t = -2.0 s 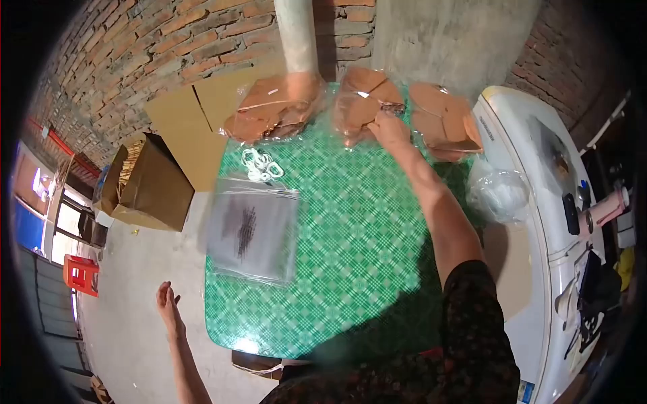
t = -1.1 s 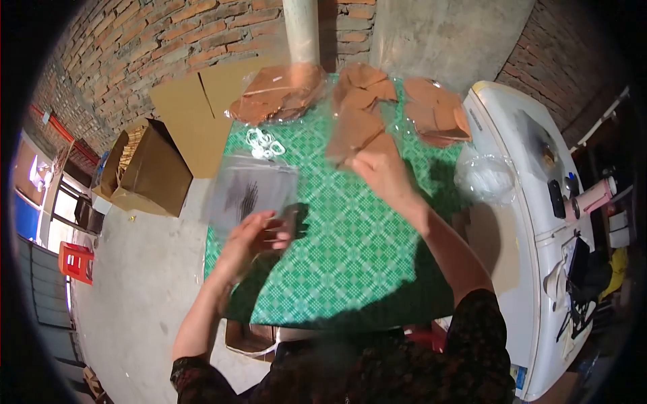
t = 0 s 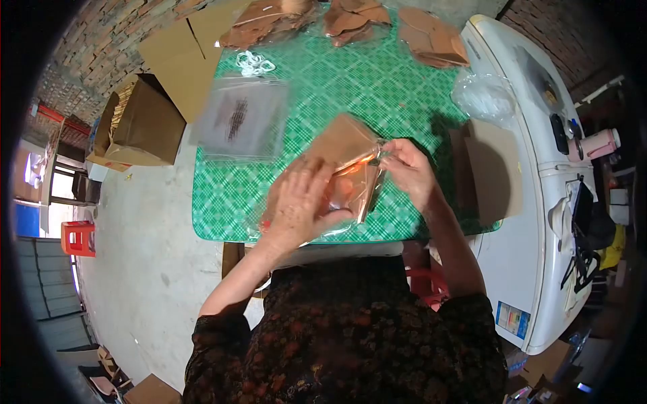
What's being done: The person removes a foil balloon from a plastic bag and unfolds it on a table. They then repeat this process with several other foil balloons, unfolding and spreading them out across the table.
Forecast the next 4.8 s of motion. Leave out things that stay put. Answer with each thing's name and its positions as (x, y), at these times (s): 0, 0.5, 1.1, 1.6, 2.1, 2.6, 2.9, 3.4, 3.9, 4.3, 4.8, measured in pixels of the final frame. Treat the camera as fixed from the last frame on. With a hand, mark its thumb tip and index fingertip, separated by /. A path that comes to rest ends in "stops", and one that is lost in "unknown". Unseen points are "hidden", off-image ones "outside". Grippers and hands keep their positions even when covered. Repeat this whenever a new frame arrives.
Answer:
copper foil balloon: (332, 177) (345, 194) (330, 180) (336, 179) (328, 166) (349, 146) (350, 131) (329, 153) (321, 141) (341, 168) (344, 183)
clear plastic bag: (329, 182) (343, 199) (328, 185) (333, 187) (325, 171) (349, 148) (350, 135) (330, 158) (321, 145) (339, 172) (339, 190)
left hand: (349, 215)/(335, 162) (351, 185)/(335, 145) (310, 156)/(343, 155) (328, 159)/(345, 162) (320, 138)/(343, 142) (320, 122)/(332, 122) (304, 122)/(342, 120) (320, 148)/(320, 125) (336, 191)/(349, 177) (353, 212)/(364, 200) (372, 237)/(368, 206)
right hand: (387, 158)/(387, 155) (381, 139)/(384, 145) (369, 162)/(375, 134) (369, 171)/(370, 168) (337, 219)/(339, 208) (405, 149)/(398, 151) (402, 154)/(399, 152) (373, 186)/(370, 176) (410, 148)/(395, 139) (397, 187)/(397, 175) (410, 183)/(413, 182)

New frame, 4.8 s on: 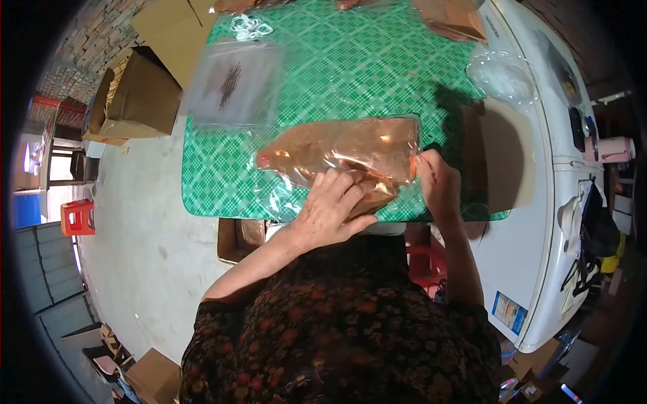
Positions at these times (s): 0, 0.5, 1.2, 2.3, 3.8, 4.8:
copper foil balloon: (344, 157) (342, 161) (336, 162) (346, 162) (340, 157) (333, 132)
clear plastic bag: (338, 164) (334, 166) (333, 164) (341, 166) (340, 159) (333, 129)
left hand: (372, 219)/(369, 184) (356, 198)/(344, 155) (343, 197)/(322, 149) (362, 149)/(356, 150) (409, 172)/(395, 157) (326, 19)/(331, 52)
right hand: (418, 160)/(421, 159) (381, 178)/(381, 159) (394, 143)/(392, 148) (405, 202)/(414, 168) (423, 159)/(421, 154) (408, 36)/(415, 9)

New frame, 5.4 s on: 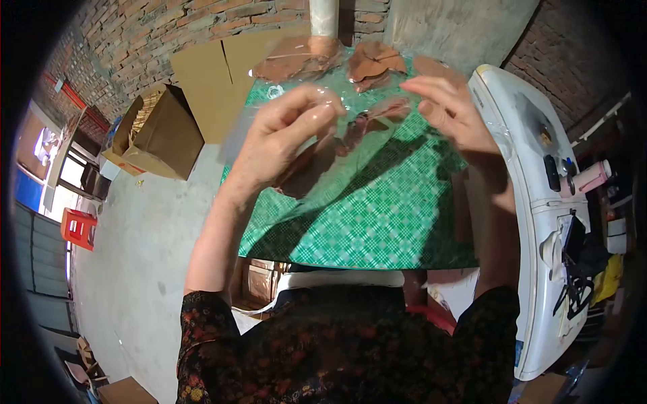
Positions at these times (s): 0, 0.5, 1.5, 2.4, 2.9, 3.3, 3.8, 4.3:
copper foil balloon: (334, 151) (347, 154) (353, 155) (383, 161) (375, 172) (383, 162) (381, 176) (385, 196)
clear plastic bag: (339, 151) (344, 149) (356, 150) (385, 164) (377, 169) (383, 162) (383, 174) (388, 196)
left hand: (328, 110)/(338, 114) (287, 73)/(300, 69) (291, 81)/(301, 90) (354, 110)/(353, 84) (380, 122)/(371, 127) (381, 115)/(383, 108) (392, 138)/(387, 121) (394, 140)/(395, 127)
right hand: (413, 108)/(405, 83) (423, 92)/(416, 105) (436, 89)/(426, 92) (410, 118)/(402, 118) (412, 123)/(418, 126) (411, 125)/(415, 114) (405, 133)/(406, 119) (411, 133)/(412, 124)

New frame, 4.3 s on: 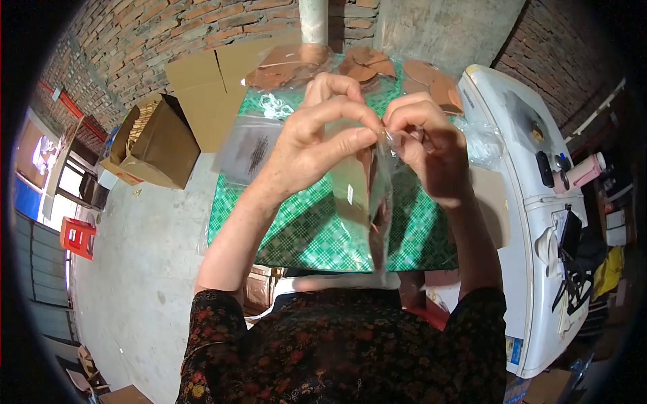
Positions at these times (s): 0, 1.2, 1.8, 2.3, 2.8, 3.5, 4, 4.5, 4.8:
copper foil balloon: (366, 197) (356, 225) (342, 213) (351, 232) (347, 231) stops
clear plastic bag: (369, 197) (354, 218) (337, 220) (347, 234) (342, 237) (341, 242) (342, 241) (341, 251) (339, 246)
left hand: (372, 143)/(373, 131) (342, 197)/(336, 176) (310, 228)/(306, 221) (337, 253)/(332, 231) (314, 289)/(314, 276) (325, 286)/(328, 277) (358, 278)/(364, 269) (329, 301)/(341, 297) (340, 297)/(336, 289)
right hand: (389, 135)/(389, 126) (377, 210)/(385, 198) (343, 244)/(334, 226) (340, 205)/(351, 200) (331, 210)/(345, 198) (330, 212)/(341, 195) (329, 211)/(342, 195) (331, 208)/(341, 198) (334, 205)/(343, 199)

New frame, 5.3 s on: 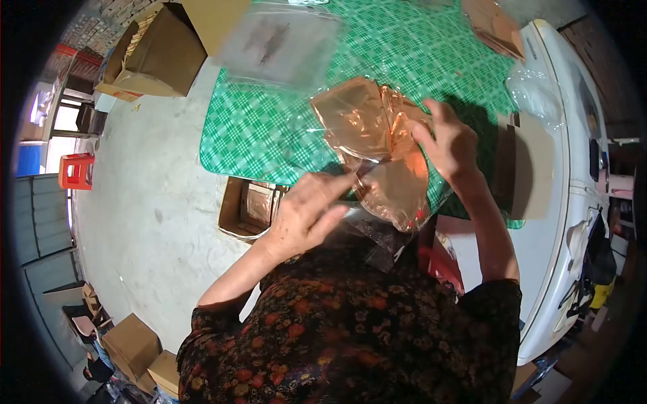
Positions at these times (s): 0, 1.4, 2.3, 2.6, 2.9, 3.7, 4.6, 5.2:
copper foil balloon: (379, 149) (366, 134) (349, 148) (357, 146) (354, 146) (349, 148) (323, 156) (182, 177)
clear plastic bag: (372, 164) (369, 156) (357, 148) (357, 156) (352, 156) (348, 147) (330, 149) (221, 88)
left hand: (344, 206)/(350, 175) (322, 181)/(310, 135) (320, 165)/(312, 136) (313, 142)/(291, 113) (310, 133)/(301, 108) (324, 149)/(312, 108) (303, 146)/(304, 140) (155, 194)/(162, 181)
right hand: (412, 123)/(430, 111) (348, 181)/(348, 161) (365, 131)/(370, 107) (402, 92)/(415, 75) (388, 99)/(393, 97) (388, 102)/(378, 94) (356, 97)/(344, 92) outside/(243, 19)

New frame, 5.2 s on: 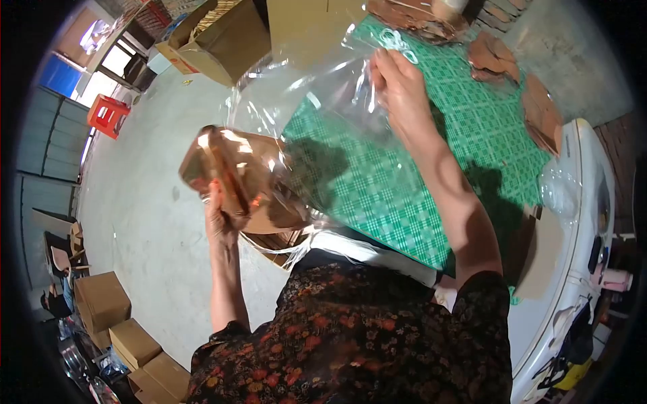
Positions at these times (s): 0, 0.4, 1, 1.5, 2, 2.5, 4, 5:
copper foil balloon: (243, 180) (171, 192) (182, 178) (212, 155) (226, 160) (328, 175) (472, 164) (470, 213)
clear plastic bag: (318, 116) (267, 70) (286, 109) stops
left hand: (210, 186)/(220, 174) (146, 214)/(153, 198) (153, 194)/(162, 178) (174, 167)/(192, 147) (188, 168)/(196, 158) (295, 165)/(311, 152) (445, 134)/(453, 134) (462, 181)/(462, 177)
right hand: (382, 51)/(371, 67) (314, 20)/(309, 30) (276, 61)/(275, 54) (275, 61)/(266, 45) (300, 81)/(291, 72) (493, 93)/(503, 82) (541, 152)/(515, 95) (514, 204)/(499, 149)

